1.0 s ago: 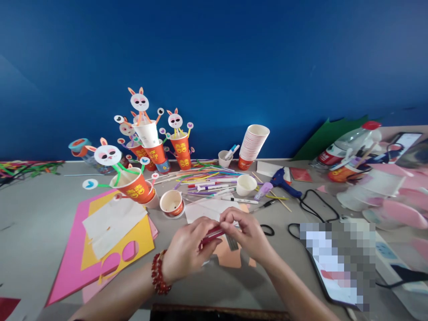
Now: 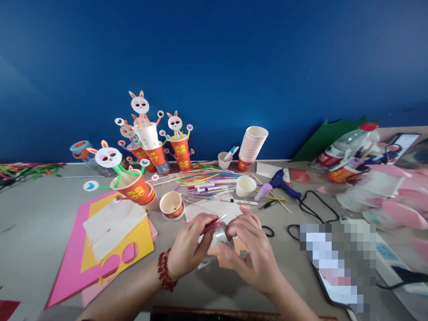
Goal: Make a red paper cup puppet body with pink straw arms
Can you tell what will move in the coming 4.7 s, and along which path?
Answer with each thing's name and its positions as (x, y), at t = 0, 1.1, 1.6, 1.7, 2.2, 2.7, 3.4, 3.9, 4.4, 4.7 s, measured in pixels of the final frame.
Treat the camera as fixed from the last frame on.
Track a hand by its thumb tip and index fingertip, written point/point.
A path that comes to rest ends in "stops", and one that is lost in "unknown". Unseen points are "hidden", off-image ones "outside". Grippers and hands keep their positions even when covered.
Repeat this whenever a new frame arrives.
bundle of pink and white straws: (211, 227) (209, 239) (203, 242) (203, 247) (201, 245) (202, 249) (209, 228) (211, 222) (211, 221) (205, 211)
roll of clear tape: (221, 235) (224, 231) (226, 233) (225, 233) (223, 233) (224, 256) (214, 245) (205, 242) (205, 245) (207, 249)
left hand: (211, 232)/(219, 221) (209, 238)/(216, 238) (215, 231)/(211, 234) (214, 229)/(211, 230) (213, 224)/(214, 218) (219, 237)/(218, 225) (210, 230)/(221, 218) (210, 226)/(217, 210) (209, 217)/(215, 208) (203, 213)/(211, 202)
right hand: (223, 240)/(230, 244) (226, 244)/(225, 241) (231, 243)/(231, 241) (231, 241)/(230, 240) (228, 238)/(230, 239) (228, 239)/(219, 237) (224, 230)/(223, 223) (212, 242)/(212, 229) (212, 242)/(212, 241) (214, 243)/(221, 256)

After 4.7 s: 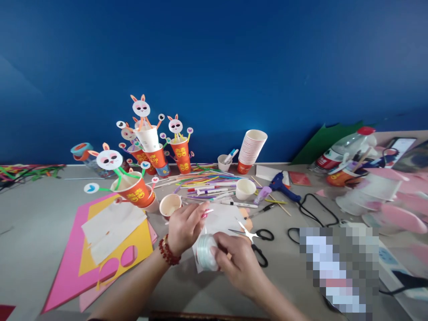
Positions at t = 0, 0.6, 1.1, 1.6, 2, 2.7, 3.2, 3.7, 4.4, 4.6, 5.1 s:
bundle of pink and white straws: (205, 214) (201, 211) (205, 225) (205, 242) (205, 243) (204, 244) stops
roll of clear tape: (207, 252) (211, 237) (221, 237) (227, 239) (226, 238) (225, 236) (227, 236) stops
left hand: (203, 215)/(211, 204) (203, 214)/(210, 206) (213, 218)/(212, 220) (216, 225)/(219, 224) (216, 225)/(215, 223) (213, 224)/(212, 223) (213, 223)/(212, 224) (214, 223)/(214, 225) stops
right hand: (214, 246)/(221, 260) (213, 251)/(215, 240) (221, 244)/(226, 242) (227, 245)/(232, 248) (226, 244)/(232, 247) (224, 242)/(231, 245) (225, 241)/(234, 247) (228, 243)/(239, 249) stops

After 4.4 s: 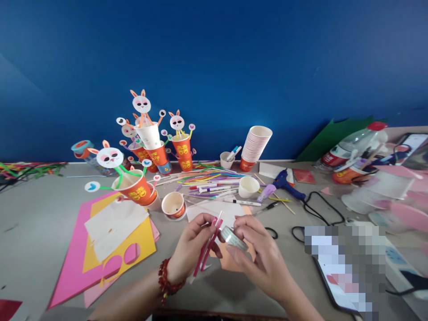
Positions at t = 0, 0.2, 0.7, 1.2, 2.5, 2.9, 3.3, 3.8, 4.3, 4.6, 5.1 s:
bundle of pink and white straws: (208, 244) (208, 244) (207, 246) (206, 245) (201, 247) (214, 253) (217, 256) (221, 260) (222, 260) (221, 260) (218, 259)
roll of clear tape: (233, 238) (233, 238) (233, 237) (230, 238) (218, 228) (219, 218) (222, 220) (225, 225) stops
black-handled scissors: (270, 234) (270, 234) (270, 234) (270, 234) (267, 243) (238, 271) (234, 268) (231, 264) (230, 262) (229, 262) (255, 264)
left hand: (217, 224)/(217, 226) (217, 223)/(217, 225) (216, 224)/(217, 226) (216, 222)/(214, 227) (205, 219)/(209, 222) (206, 220)/(208, 217) (207, 223)/(212, 217) (213, 227)/(216, 219) (212, 227)/(215, 222) (212, 227)/(216, 222) (210, 229)/(216, 228)
right hand: (233, 243)/(244, 250) (234, 242)/(244, 249) (232, 240)/(242, 248) (230, 244)/(239, 249) (275, 251)/(277, 252) (240, 287)/(248, 284) (233, 286)/(244, 279) (231, 276)/(237, 277) (232, 274)/(236, 275) (230, 273)/(238, 274) (241, 271)/(246, 254)

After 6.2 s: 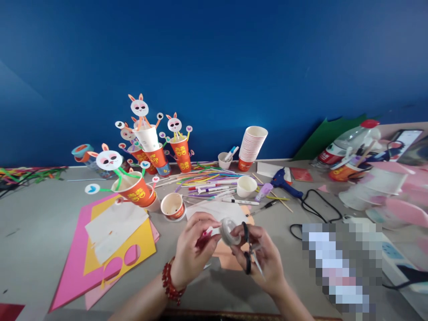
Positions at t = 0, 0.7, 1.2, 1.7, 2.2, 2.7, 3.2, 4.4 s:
bundle of pink and white straws: (206, 236) (206, 244) (211, 246) (212, 254) (206, 251) (205, 250) (206, 262) (193, 245)
roll of clear tape: (229, 232) (228, 231) (228, 231) (225, 239) (223, 239) (222, 240) (226, 247) (272, 229)
black-handled scissors: (251, 252) (249, 257) (253, 253) (250, 233) (246, 231) (246, 232) (245, 239) (293, 221)
left hand: (215, 234)/(219, 226) (216, 239)/(220, 238) (216, 239)/(223, 228) (219, 246)/(224, 235) (216, 242)/(222, 231) (219, 246)/(221, 227) (218, 250)/(225, 242) (211, 232)/(209, 228)
right hand: (235, 245)/(238, 234) (233, 246)/(238, 238) (230, 246)/(238, 237) (228, 243)/(233, 233) (228, 242)/(230, 235) (231, 241)/(232, 235) (231, 246)/(231, 243) (289, 225)/(299, 234)

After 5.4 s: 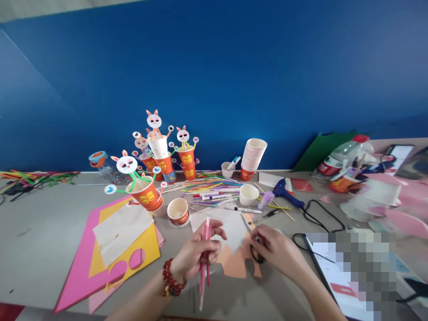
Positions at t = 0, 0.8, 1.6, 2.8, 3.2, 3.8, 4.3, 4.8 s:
bundle of pink and white straws: (205, 259) (219, 264) (228, 270) (222, 251) (219, 249) (215, 250) (222, 243) (226, 237)
left hand: (220, 246)/(222, 226) (223, 236)/(224, 239) (224, 238)/(223, 240) (211, 225)/(213, 233) (213, 225)/(213, 233) (213, 224)/(213, 230) (197, 223)/(196, 210) (184, 216)/(168, 198)
right hand: (253, 242)/(254, 242) (223, 227)/(226, 232) (221, 230)/(226, 236) (213, 235)/(221, 242) (212, 237)/(214, 248) (210, 243)/(215, 252) (217, 231)/(220, 235) (224, 226)/(226, 229)

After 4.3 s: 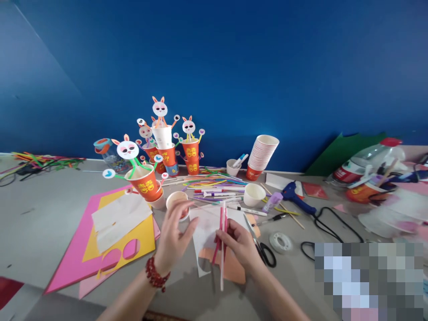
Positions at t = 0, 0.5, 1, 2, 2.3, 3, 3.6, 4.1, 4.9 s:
bundle of pink and white straws: (221, 243) (226, 237) (287, 240) (239, 243) (233, 243) (241, 248) (243, 249) (240, 246) (229, 242)
red paper cup with holes: (177, 204) (179, 204) (222, 242) (220, 247) (220, 247) (217, 243) (217, 243) stops
left hand: (196, 218)/(196, 205) (183, 211)/(168, 190) (217, 255)/(225, 219) (219, 270)/(224, 226) (219, 270)/(225, 225) (217, 267)/(223, 226) (218, 266)/(223, 226) (219, 267)/(223, 226) (220, 268)/(224, 220)
right hand: (217, 229)/(220, 234) (225, 224)/(227, 228) (274, 239)/(273, 237) (230, 243)/(227, 241) (226, 244)/(224, 243) (231, 246)/(228, 244) (232, 246)/(230, 248) (229, 244)/(229, 244) (223, 244)/(223, 242)

